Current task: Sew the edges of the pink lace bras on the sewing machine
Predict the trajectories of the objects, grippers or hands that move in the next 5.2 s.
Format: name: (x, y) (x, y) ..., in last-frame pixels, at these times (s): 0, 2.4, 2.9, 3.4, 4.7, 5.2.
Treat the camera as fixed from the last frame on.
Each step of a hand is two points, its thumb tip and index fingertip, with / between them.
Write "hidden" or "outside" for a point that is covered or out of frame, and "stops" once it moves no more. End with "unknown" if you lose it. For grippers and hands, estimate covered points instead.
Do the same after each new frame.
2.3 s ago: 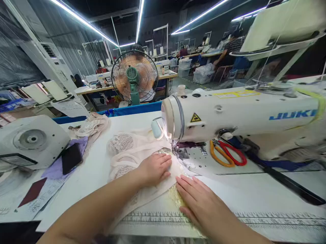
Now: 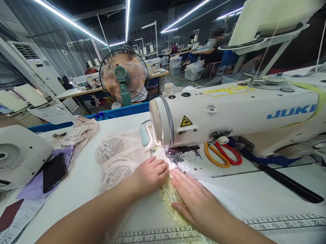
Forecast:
pink lace bra: (127, 163) (125, 143) stops
pink lace bra: hidden outside outside (120, 242) (122, 216) (111, 202)
left hand: (166, 175)/(169, 172) (119, 218)/(125, 204) outside (29, 194)/(23, 207) (82, 243)/(82, 201) outside/(124, 221)
right hand: (176, 199)/(169, 179) outside unknown

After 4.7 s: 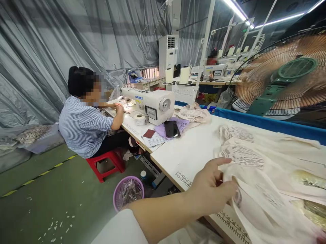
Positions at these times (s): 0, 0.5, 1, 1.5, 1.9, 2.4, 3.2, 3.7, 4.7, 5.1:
pink lace bra: (265, 207) (231, 181) (226, 180) (226, 174) (228, 172) (227, 170) (237, 171) (237, 171) (233, 179) (238, 186)
left hand: (239, 188)/(229, 161) (258, 223)/(272, 214) outside outside outside outside outside outside outside (267, 182)/(276, 180)

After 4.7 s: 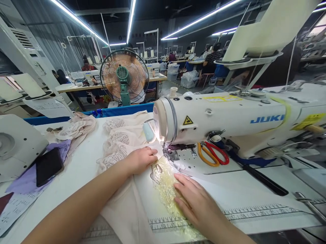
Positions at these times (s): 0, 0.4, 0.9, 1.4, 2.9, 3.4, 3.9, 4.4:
pink lace bra: (122, 180) (123, 187) (126, 198) (131, 181) (127, 169) (128, 164) (124, 161) (123, 158)
left hand: (153, 161)/(156, 162) (131, 169)/(135, 161) (109, 177)/(114, 174) (138, 159)/(141, 157) (163, 174)/(164, 163) (161, 168)/(162, 162) (162, 175)/(167, 171) (160, 167)/(166, 165)
right hand: (180, 196)/(174, 189) (129, 239)/(130, 235) (179, 230)/(180, 241) (170, 181)/(164, 182) (177, 197)/(169, 181) (171, 191)/(166, 176) (168, 188)/(164, 171) (168, 189)/(165, 172)

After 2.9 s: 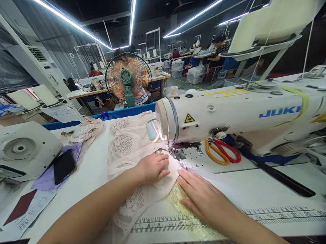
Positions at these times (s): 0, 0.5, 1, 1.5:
pink lace bra: (133, 168) (134, 163) (130, 160) (129, 158)
left hand: (169, 173)/(170, 162) (167, 167)/(168, 161) (168, 174)/(174, 169) (166, 166)/(172, 164)
right hand: (184, 196)/(176, 180) (178, 190)/(173, 175) (174, 187)/(171, 170) (175, 187)/(171, 171)

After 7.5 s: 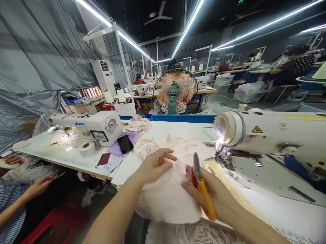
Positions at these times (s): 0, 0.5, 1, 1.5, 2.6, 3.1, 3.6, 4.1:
pink lace bra: (166, 193) outside outside outside outside outside outside outside
red and orange handled scissors: (200, 183) outside hidden hidden outside outside outside outside
left hand: (173, 168)/(173, 156) outside/(196, 240) outside outside outside outside outside outside
right hand: (179, 182)/(192, 187) outside unknown

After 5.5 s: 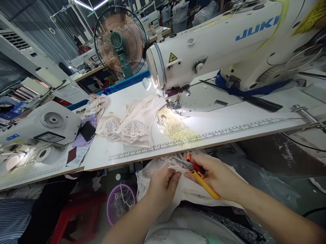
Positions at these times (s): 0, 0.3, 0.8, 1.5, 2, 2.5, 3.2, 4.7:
pink lace bra: (178, 192) (177, 194) (174, 193) (173, 191) (175, 194) (176, 191) (174, 194) (165, 192)
red and orange handled scissors: (196, 173) (195, 170) (192, 174) (205, 176) (204, 180) (201, 180) (201, 181) hidden
left hand: (179, 172)/(178, 182) (183, 175)/(183, 182) (178, 174)/(179, 176) (161, 176)/(164, 178) (180, 176)/(178, 181) (175, 176)/(172, 178) (170, 180)/(170, 176) (171, 170)/(170, 171)
right hand: (183, 173)/(199, 174) (183, 173)/(190, 171) (187, 176)/(194, 174) (189, 173)/(196, 172) (187, 180)/(194, 177) (188, 178)/(194, 177) (186, 187)/(194, 182) unknown

